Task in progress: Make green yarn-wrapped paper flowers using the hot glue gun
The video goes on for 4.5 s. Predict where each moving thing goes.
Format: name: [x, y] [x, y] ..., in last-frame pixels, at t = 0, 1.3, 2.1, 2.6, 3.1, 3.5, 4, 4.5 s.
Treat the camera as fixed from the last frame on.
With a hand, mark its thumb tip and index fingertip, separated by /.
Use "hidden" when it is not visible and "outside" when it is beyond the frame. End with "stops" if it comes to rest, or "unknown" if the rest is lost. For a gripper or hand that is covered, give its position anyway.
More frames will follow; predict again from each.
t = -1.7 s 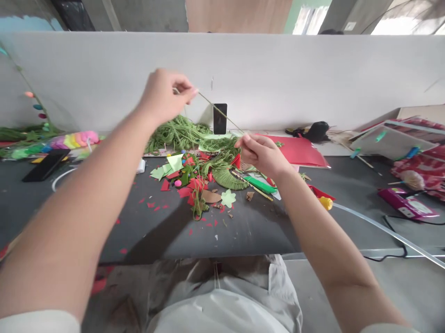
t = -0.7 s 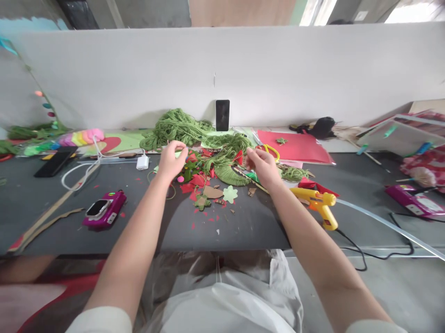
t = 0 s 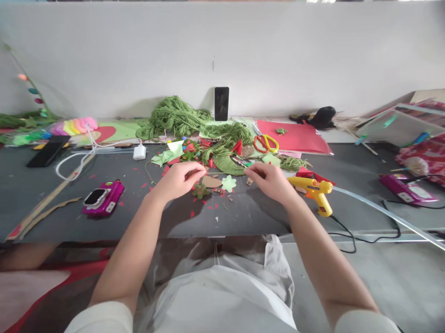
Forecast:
green yarn strand: [152, 181] [172, 218] stops
yellow hot glue gun: [315, 191] [320, 190] [285, 197] [284, 195] [286, 195] stops
left hand: [204, 174]/[203, 179] [258, 215]/[261, 200] [250, 210]/[255, 202] stops
right hand: [245, 171]/[250, 179] [313, 203]/[313, 202] [285, 202]/[290, 213] [283, 201]/[290, 213] [286, 202]/[293, 213] [286, 202]/[294, 213] [285, 201]/[297, 214] [288, 201]/[300, 213]

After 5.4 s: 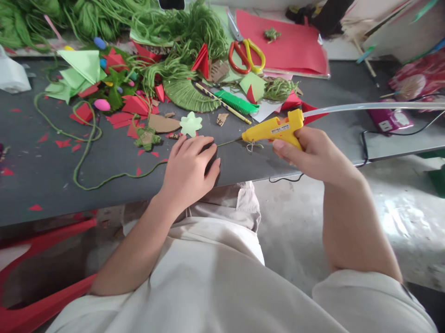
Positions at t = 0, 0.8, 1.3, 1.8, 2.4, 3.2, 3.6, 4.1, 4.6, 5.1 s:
yellow hot glue gun: [277, 130] [281, 129] [282, 127] [286, 127] [289, 130] [294, 135] [296, 136] [297, 138] [300, 140] [307, 143]
right hand: [273, 141]/[286, 153] [277, 142]/[290, 150] [278, 142]/[293, 149] [280, 142]/[297, 149] [285, 145]/[301, 153] [288, 149]/[308, 158] [287, 151]/[310, 159] [289, 153]/[312, 162] [292, 155]/[315, 166] [298, 156]/[320, 168]

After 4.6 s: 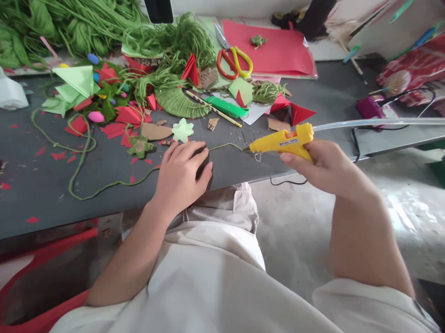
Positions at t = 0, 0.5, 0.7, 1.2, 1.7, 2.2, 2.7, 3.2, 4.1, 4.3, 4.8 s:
yellow hot glue gun: [286, 142] [292, 144] [294, 144] [298, 151] [301, 154] [301, 154] [359, 144] [344, 116] [321, 130] stops
left hand: [208, 164]/[212, 156] [208, 164]/[211, 155] [209, 164]/[211, 155] [209, 163]/[211, 155] [209, 163]/[212, 154] [209, 163]/[212, 155] [208, 163]/[211, 155] [198, 157]/[204, 156] [189, 159]/[195, 165] [183, 162]/[189, 168] [144, 173]/[151, 178]
right hand: [281, 156]/[304, 166] [287, 157]/[310, 167] [288, 158]/[313, 168] [292, 164]/[314, 176] [295, 169]/[319, 182] [293, 167]/[319, 180] [341, 153]/[333, 156] [331, 129]/[332, 122] [317, 147]/[330, 136] [324, 159]/[329, 154] [237, 163]/[236, 160]

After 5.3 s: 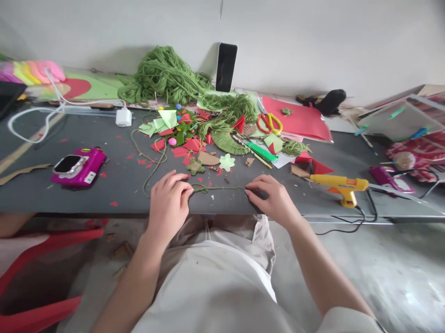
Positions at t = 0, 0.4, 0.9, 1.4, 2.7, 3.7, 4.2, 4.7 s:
green yarn strand: [146, 189] [183, 192] [172, 190] [163, 193] [187, 190] stops
yarn-wrapped cardboard flower: [196, 167] [196, 167] [197, 165] [192, 153] [227, 144] [230, 149] [227, 157] [227, 152]
left hand: [188, 189]/[191, 192] [181, 171]/[181, 166] [198, 173]/[189, 167] [192, 158]/[187, 158] [223, 145]/[224, 142] [228, 148]/[228, 146] [230, 154]/[227, 150] [225, 150]/[221, 146]
right hand: [248, 191]/[246, 191] [247, 191]/[246, 191] [246, 191]/[246, 192] [246, 187]/[245, 193] [238, 148]/[239, 152] [233, 148]/[236, 149] [230, 152]/[232, 153] [235, 144]/[233, 150]

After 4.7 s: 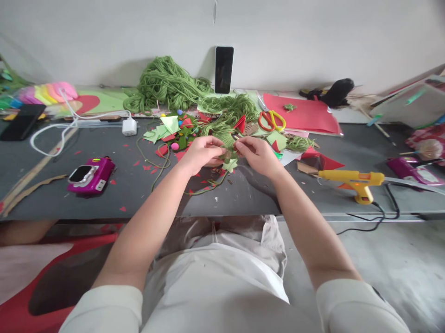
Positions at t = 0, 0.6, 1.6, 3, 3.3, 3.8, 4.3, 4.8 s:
left hand: [227, 151]/[223, 147] [223, 149]/[223, 144] [228, 151]/[227, 147] [228, 160]/[230, 154] [225, 152]/[227, 147] [221, 149]/[223, 144] [223, 150]/[223, 145] [224, 152]/[226, 145]
right hand: [236, 145]/[235, 150] [257, 165]/[259, 166] [234, 149]/[232, 153] [226, 160]/[234, 153] [227, 153]/[232, 149] [229, 155]/[231, 153] [230, 151]/[233, 154] [233, 146]/[235, 150]

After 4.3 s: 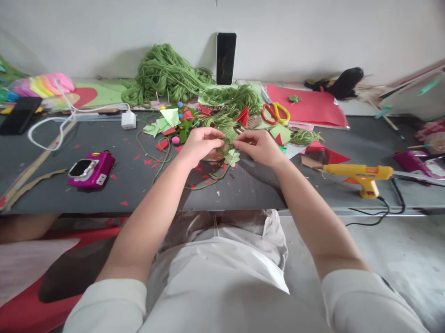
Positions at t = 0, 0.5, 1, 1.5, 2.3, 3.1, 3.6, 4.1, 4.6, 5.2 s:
green yarn strand: [193, 189] [192, 188] [192, 189] [193, 189] [189, 188] [181, 185] [180, 184] [180, 184] [181, 185] [192, 182]
yarn-wrapped cardboard flower: [225, 147] [226, 147] [227, 149] [229, 151] [220, 145] [185, 120] [187, 122] [189, 126] [208, 157] [208, 157]
left hand: [225, 143]/[224, 138] [226, 145]/[228, 139] [227, 146]/[228, 141] [228, 148]/[230, 143] [220, 139]/[221, 134] [186, 117]/[183, 112] [190, 120]/[188, 114] [192, 123]/[191, 117] [207, 144]/[213, 142] [229, 144]/[231, 146]
right hand: [232, 144]/[235, 147] [236, 139]/[237, 144] [236, 143]/[236, 142] [234, 145]/[236, 148] [239, 133]/[251, 145] [239, 142]/[246, 141] [240, 139]/[247, 142] [239, 144]/[244, 145] [242, 131]/[246, 146] [231, 145]/[231, 145]

